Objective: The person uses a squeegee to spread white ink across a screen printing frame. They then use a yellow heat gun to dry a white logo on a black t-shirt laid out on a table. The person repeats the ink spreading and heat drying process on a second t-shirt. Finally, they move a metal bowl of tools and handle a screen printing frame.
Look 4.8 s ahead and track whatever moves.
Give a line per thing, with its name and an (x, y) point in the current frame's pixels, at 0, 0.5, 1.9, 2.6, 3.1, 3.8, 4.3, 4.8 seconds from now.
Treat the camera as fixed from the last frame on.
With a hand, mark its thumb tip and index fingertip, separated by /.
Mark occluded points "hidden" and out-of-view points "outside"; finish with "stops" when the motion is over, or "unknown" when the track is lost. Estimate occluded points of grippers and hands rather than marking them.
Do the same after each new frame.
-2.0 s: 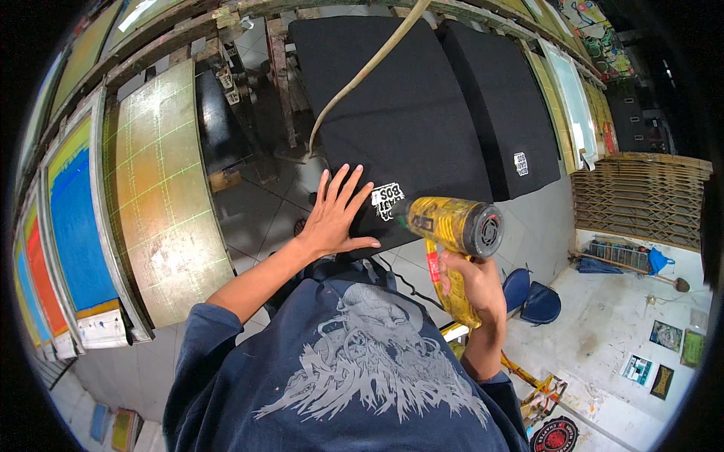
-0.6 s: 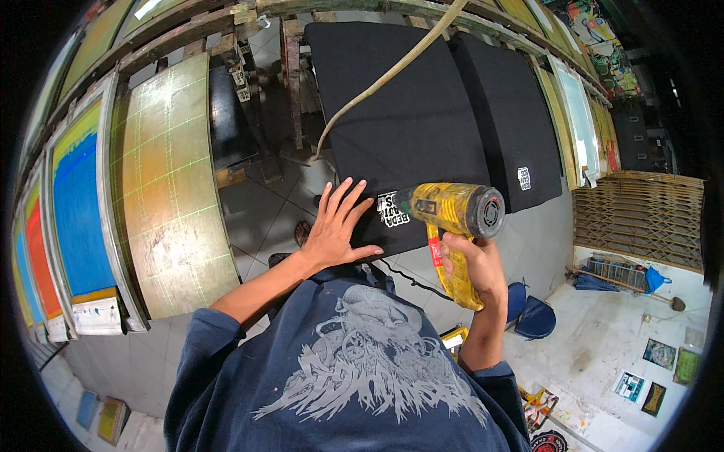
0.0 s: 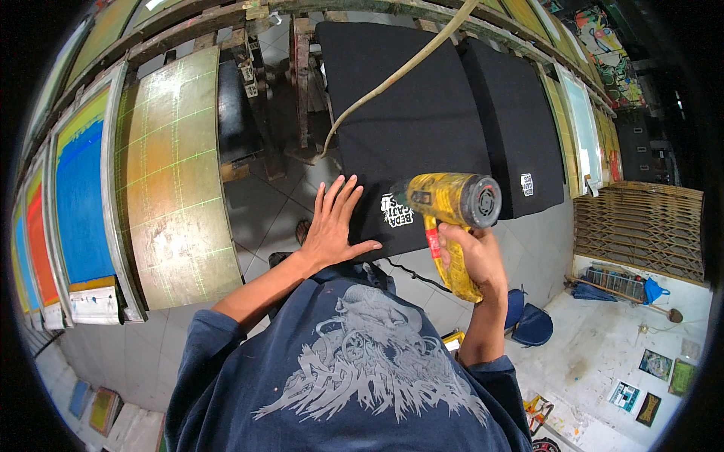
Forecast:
yellow heat gun: (446, 198) (448, 214) (564, 218) (566, 204) (567, 195) (561, 184) stops
left hand: (378, 247)/(359, 187) (381, 251)/(368, 192) (402, 243)/(394, 190) (385, 235)/(372, 201) (388, 235)/(376, 206) (400, 239)/(378, 213) stops
right hand: (444, 228)/(441, 220) (443, 244)/(439, 235) (563, 231)/(561, 229) (567, 219)/(563, 217) (566, 211)/(562, 207) (564, 200)/(558, 194) stops

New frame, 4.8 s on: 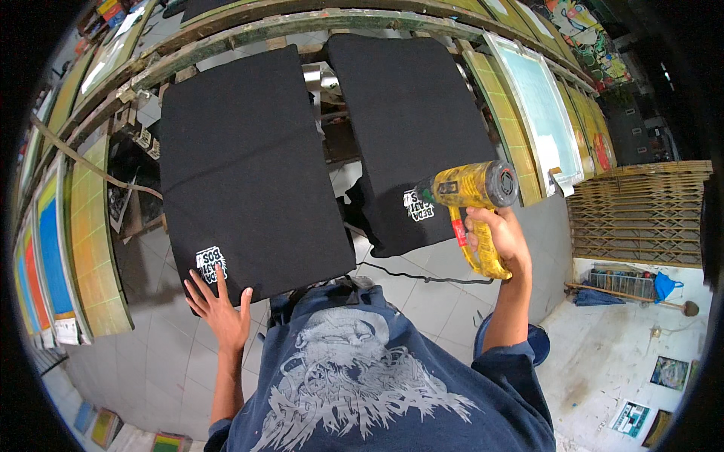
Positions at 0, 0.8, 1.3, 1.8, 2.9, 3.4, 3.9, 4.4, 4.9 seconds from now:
yellow heat gun: (468, 186) (478, 201) (481, 212) (464, 216) (460, 200) (460, 190) (457, 184) (473, 196) (483, 214)
right hand: (471, 211)/(467, 208) (480, 226)/(476, 219) (480, 239)/(476, 234) (469, 242)/(465, 234) (463, 228)/(459, 222) (459, 220)/(458, 214) (462, 210)/(459, 205) (476, 218)/(473, 216) (479, 240)/(477, 229)

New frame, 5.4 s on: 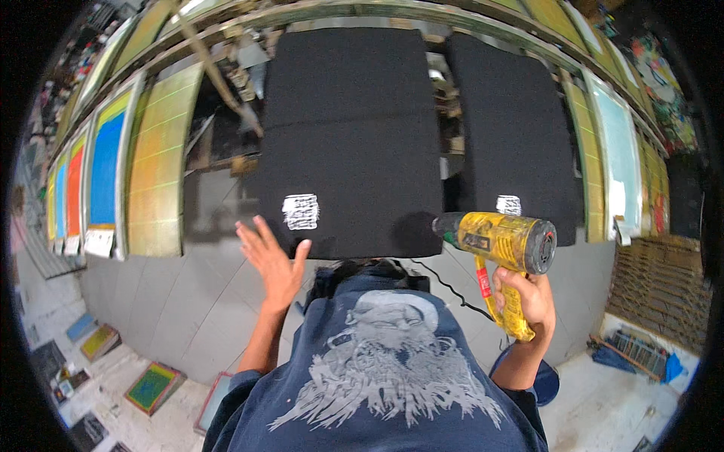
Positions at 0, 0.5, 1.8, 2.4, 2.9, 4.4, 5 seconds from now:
yellow heat gun: (498, 240) (347, 214) (317, 231) (305, 227) (302, 223) (316, 199) (310, 259)
left hand: (306, 243)/(255, 218) (308, 257)/(269, 217) (302, 266)/(274, 216) (301, 267)/(270, 218) (299, 266)/(264, 218) (309, 266)/(295, 221) (254, 269)/(251, 252)
right hand: (499, 270)/(494, 261) (348, 254)/(349, 247) (314, 264)/(323, 258) (304, 263)/(312, 256) (302, 255)/(308, 250) (317, 232)/(323, 226) (306, 294)/(317, 284)

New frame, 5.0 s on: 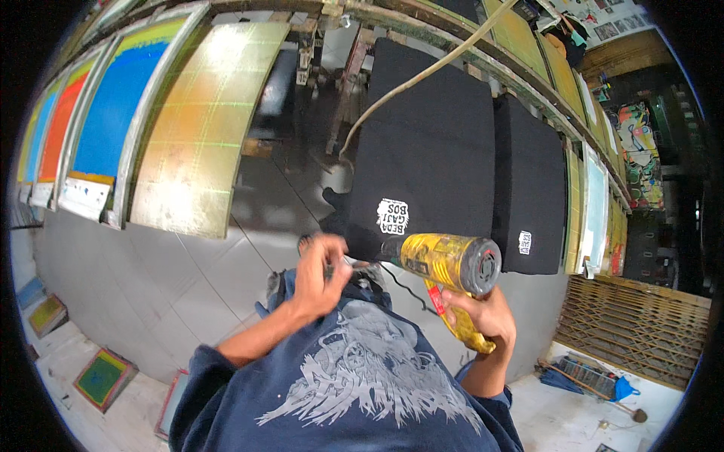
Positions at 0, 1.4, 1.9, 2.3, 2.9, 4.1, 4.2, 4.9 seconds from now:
yellow heat gun: (443, 261) (258, 200) (251, 194) (267, 204) (239, 162) (171, 96) (174, 94) (255, 121)
left hand: (350, 266)/(341, 248) (208, 206)/(226, 218) (222, 204)/(227, 221) (249, 219)/(241, 230) (225, 188)/(224, 179) (172, 94)/(158, 106) (171, 93)/(157, 106) (307, 162)/(251, 145)
right hand: (441, 292)/(442, 283) (257, 256)/(231, 244) (259, 238)/(231, 252) (258, 273)/(237, 266) (261, 294)/(248, 240) (342, 231)/(376, 198) (342, 230)/(376, 198) (380, 252)/(419, 222)

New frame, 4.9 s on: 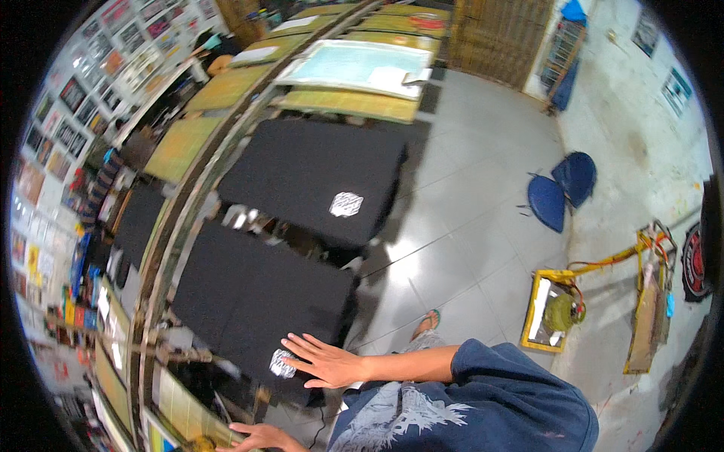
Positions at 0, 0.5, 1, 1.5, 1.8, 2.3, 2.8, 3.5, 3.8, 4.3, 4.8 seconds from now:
red-edged light blue screen frame: hidden outside outside outside outside outside outside outside outside (545, 441) (555, 440)
left hand: (228, 423)/(215, 447) (441, 228)/(420, 199) (547, 326)/(550, 322) (538, 441)/(538, 440) outside outside outside outside outside (552, 436)/(554, 437) (566, 437)/(571, 435)
right hand: (307, 386)/(283, 355) (484, 288)/(501, 271) (489, 396)/(495, 403) outside outside outside outside outside outside outside outside

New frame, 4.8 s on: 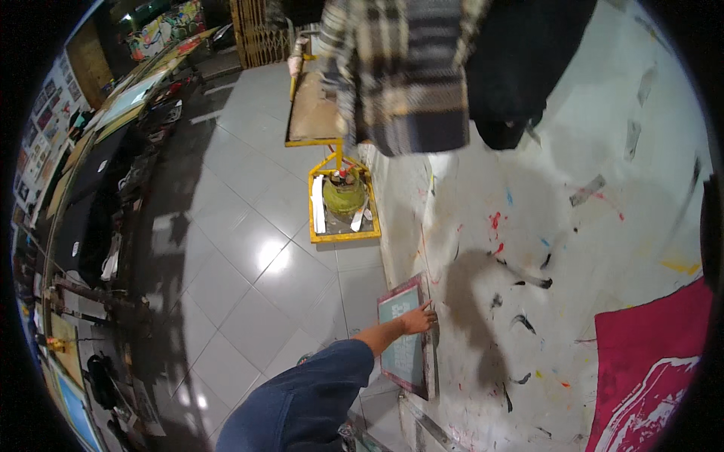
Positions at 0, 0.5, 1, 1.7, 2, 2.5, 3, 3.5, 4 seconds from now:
silver-edged teal screen frame: (341, 406) (318, 347) (298, 285) (235, 186) (237, 154) (250, 113) (267, 88) (277, 70) (268, 62)
left hand: (426, 329)/(435, 323) (232, 341)/(226, 338) (190, 366)/(193, 375) (184, 312)/(188, 319) (180, 252)/(186, 258) (200, 112)/(195, 126) (179, 53)/(181, 54) (170, 74)/(163, 79) (184, 66)/(176, 70)
right hand: (400, 441)/(410, 440) (362, 383)/(375, 378) (315, 324)/(329, 314) (231, 194)/(241, 188) (229, 163)/(239, 159) (240, 120)/(250, 119) (271, 86)/(280, 84) (282, 69)/(289, 67) (276, 55)/(281, 56)

